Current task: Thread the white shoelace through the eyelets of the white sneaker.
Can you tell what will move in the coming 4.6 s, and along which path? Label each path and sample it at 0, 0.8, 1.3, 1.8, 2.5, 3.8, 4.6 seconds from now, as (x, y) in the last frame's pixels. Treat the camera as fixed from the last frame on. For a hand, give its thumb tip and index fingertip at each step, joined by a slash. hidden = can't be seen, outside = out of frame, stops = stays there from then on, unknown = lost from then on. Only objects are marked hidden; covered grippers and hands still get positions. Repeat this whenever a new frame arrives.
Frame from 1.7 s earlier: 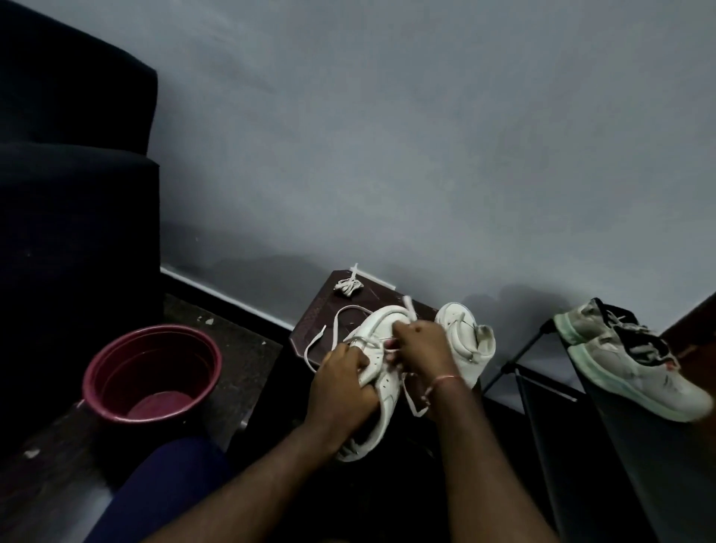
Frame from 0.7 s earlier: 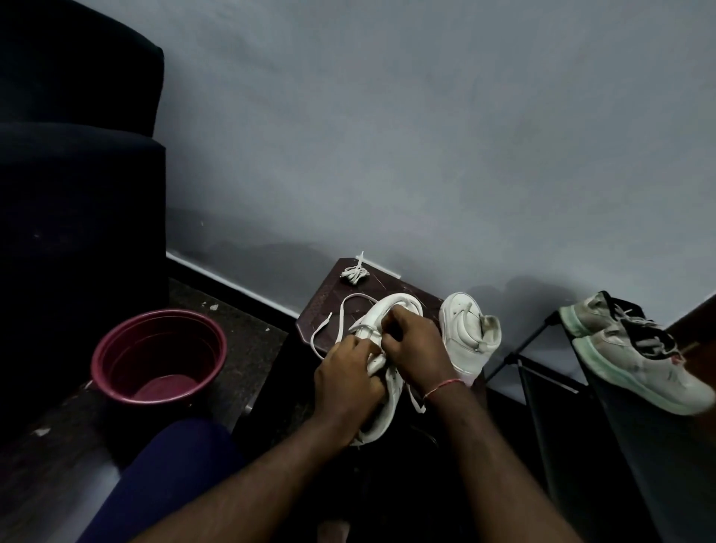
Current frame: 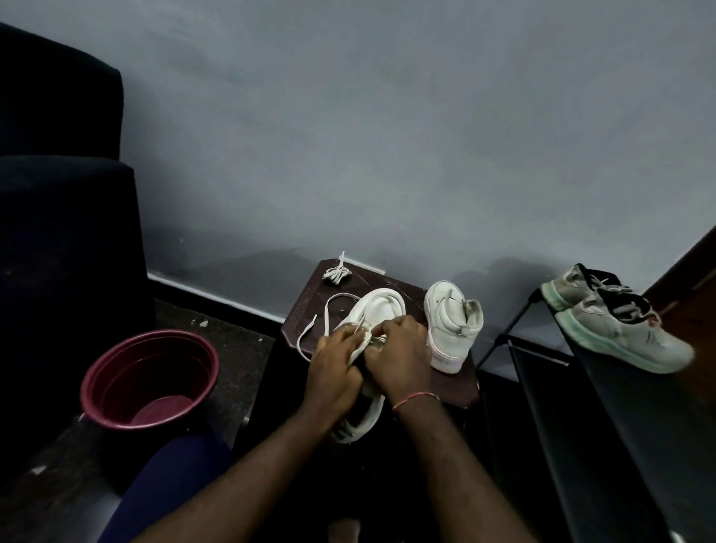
long white shoelace: (367, 334) (388, 319) (390, 358) (398, 343) (406, 326) (411, 312) (378, 293)
left hand: (349, 366)/(366, 331) (359, 343)/(368, 318) (366, 347)/(367, 318) (365, 354)/(367, 321) (372, 345)/(366, 323) (373, 342)/(372, 324) (387, 337)/(371, 329)
right hand: (368, 340)/(372, 332) (435, 287)/(436, 293) (407, 386)/(411, 380) (421, 288)/(411, 293) (450, 287)/(436, 291) (438, 253)/(431, 251) (378, 244)/(363, 241)

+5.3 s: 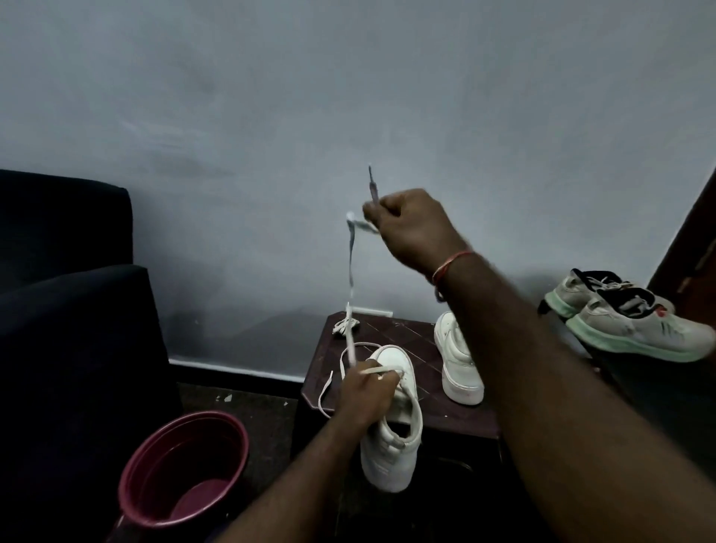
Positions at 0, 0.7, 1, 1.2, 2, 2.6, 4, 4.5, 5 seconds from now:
white sneaker: (396, 416) (377, 421) (377, 424) (379, 421) (393, 424) (398, 428) stops
long white shoelace: (351, 291) (355, 384) (369, 378) (374, 372) (399, 388) (416, 393) (430, 386) (355, 389) (427, 393)
left hand: (398, 368)/(390, 382) (343, 397)/(329, 403) (394, 355)/(393, 351) (372, 335)/(377, 340) (388, 379)/(387, 402) (409, 397)/(405, 399) (409, 389)/(403, 392) (416, 398)/(413, 391) (410, 397)/(409, 385)
right hand: (362, 204)/(371, 230) (376, 345)/(378, 372) (385, 362)/(369, 357) (381, 365)/(377, 355) (411, 403)/(406, 389) (420, 398)/(416, 395) (495, 344)/(491, 348) (426, 421)/(430, 431) (465, 348)/(455, 349)

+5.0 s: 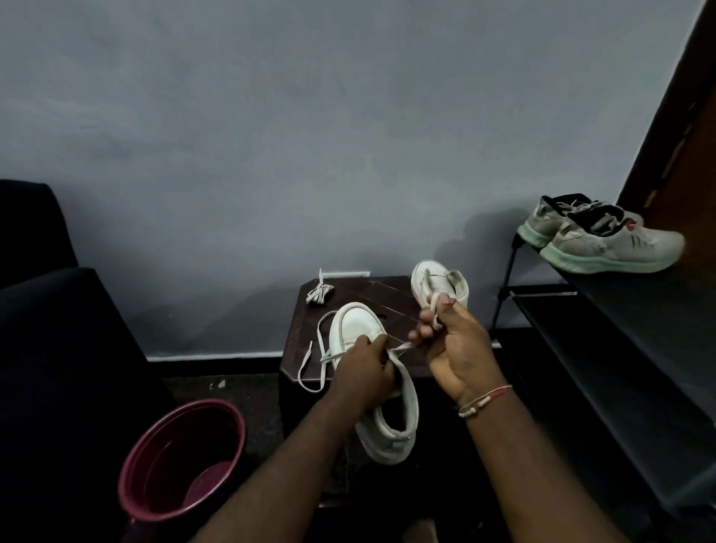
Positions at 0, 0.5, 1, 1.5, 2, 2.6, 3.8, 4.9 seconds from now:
white sneaker: (383, 385) (382, 387) (378, 385) (379, 387) (378, 381) (379, 382) (378, 363) (378, 363)
long white shoelace: (403, 347) (333, 359) (330, 359) (330, 358) (329, 362) (320, 345) (381, 329) (380, 322)
left hand: (390, 354)/(388, 342) (393, 357)/(391, 347) (395, 360)/(392, 349) (397, 360)/(390, 351) (398, 367)/(395, 356) (375, 356)/(378, 328) (368, 316)/(367, 328) (347, 278)/(349, 276)
right hand: (435, 295)/(425, 298) (404, 355)/(404, 363) (397, 356)/(392, 362) (412, 334)/(408, 346) (389, 357)/(393, 358) (390, 335)/(395, 346) (392, 306)/(397, 324) (415, 298)/(413, 302)

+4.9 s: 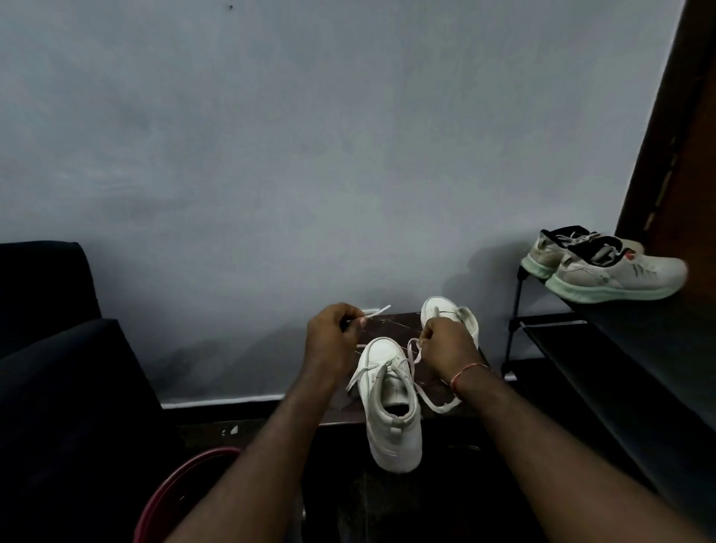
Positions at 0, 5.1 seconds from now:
white sneaker: (389, 403) (400, 423)
long white shoelace: (394, 363) (399, 378)
left hand: (361, 321)/(362, 319) (386, 400)/(394, 383)
right hand: (427, 337)/(425, 341) (405, 382)/(394, 388)

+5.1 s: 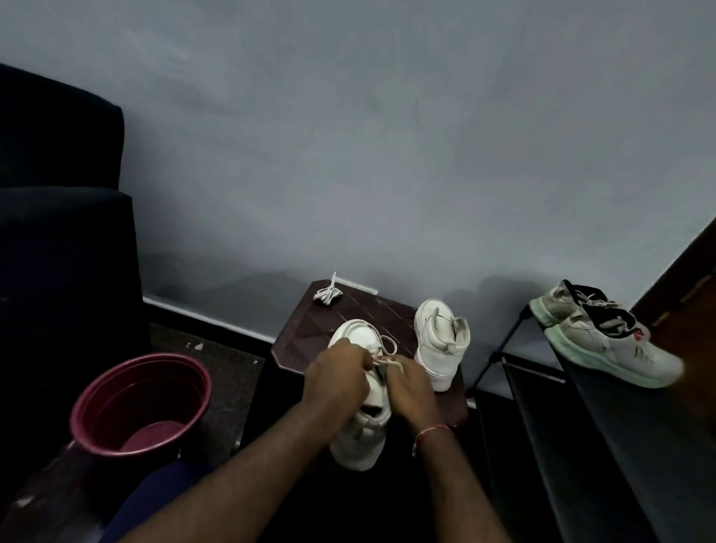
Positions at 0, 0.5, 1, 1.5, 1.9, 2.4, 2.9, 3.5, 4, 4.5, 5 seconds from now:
white sneaker: (365, 396) (363, 397) (364, 396) (358, 395) (353, 394) (353, 391) (349, 389) (352, 390) (348, 394) (351, 390) (352, 390)
long white shoelace: (380, 356) (384, 351) (381, 355) (383, 366) (380, 350) (365, 356) (355, 353) (351, 358) (382, 343) (371, 361) (381, 343)
left hand: (362, 370)/(374, 358) (366, 350)/(363, 344) (362, 367)/(368, 364) (374, 371)/(369, 371) (367, 310)/(366, 308) (342, 371)/(329, 375) (344, 318)/(332, 336) (329, 345)/(326, 351) (381, 311)/(388, 317) (339, 384)/(314, 384) (360, 244)/(370, 263)
right hand: (384, 362)/(370, 364) (383, 364)/(373, 368) (383, 365)/(375, 364) (386, 376)/(386, 362) (378, 367)/(378, 353) (366, 373)/(374, 349) (364, 369)/(366, 354) (364, 384)/(375, 351) (367, 386)/(372, 349) (363, 371)/(364, 357) (366, 362)/(376, 362)

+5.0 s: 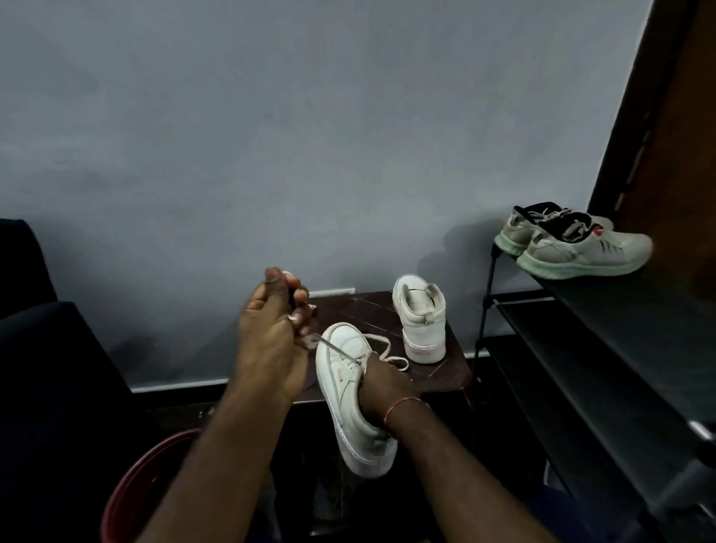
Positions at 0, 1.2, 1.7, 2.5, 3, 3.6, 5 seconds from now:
long white shoelace: (340, 352) (350, 362) (329, 368) (335, 333) (356, 354) (371, 357) (383, 357)
left hand: (282, 265)/(297, 280) (348, 362)/(332, 378) (317, 356)/(306, 372) (330, 306)/(339, 306) (342, 333)/(354, 341) (368, 349)/(373, 358) (352, 351)/(364, 330)
right hand: (353, 367)/(365, 362) (351, 369)/(371, 349) (364, 369)/(370, 349) (349, 316)/(348, 336) (360, 360)/(361, 351) (383, 350)/(381, 336) (409, 332)/(407, 325)

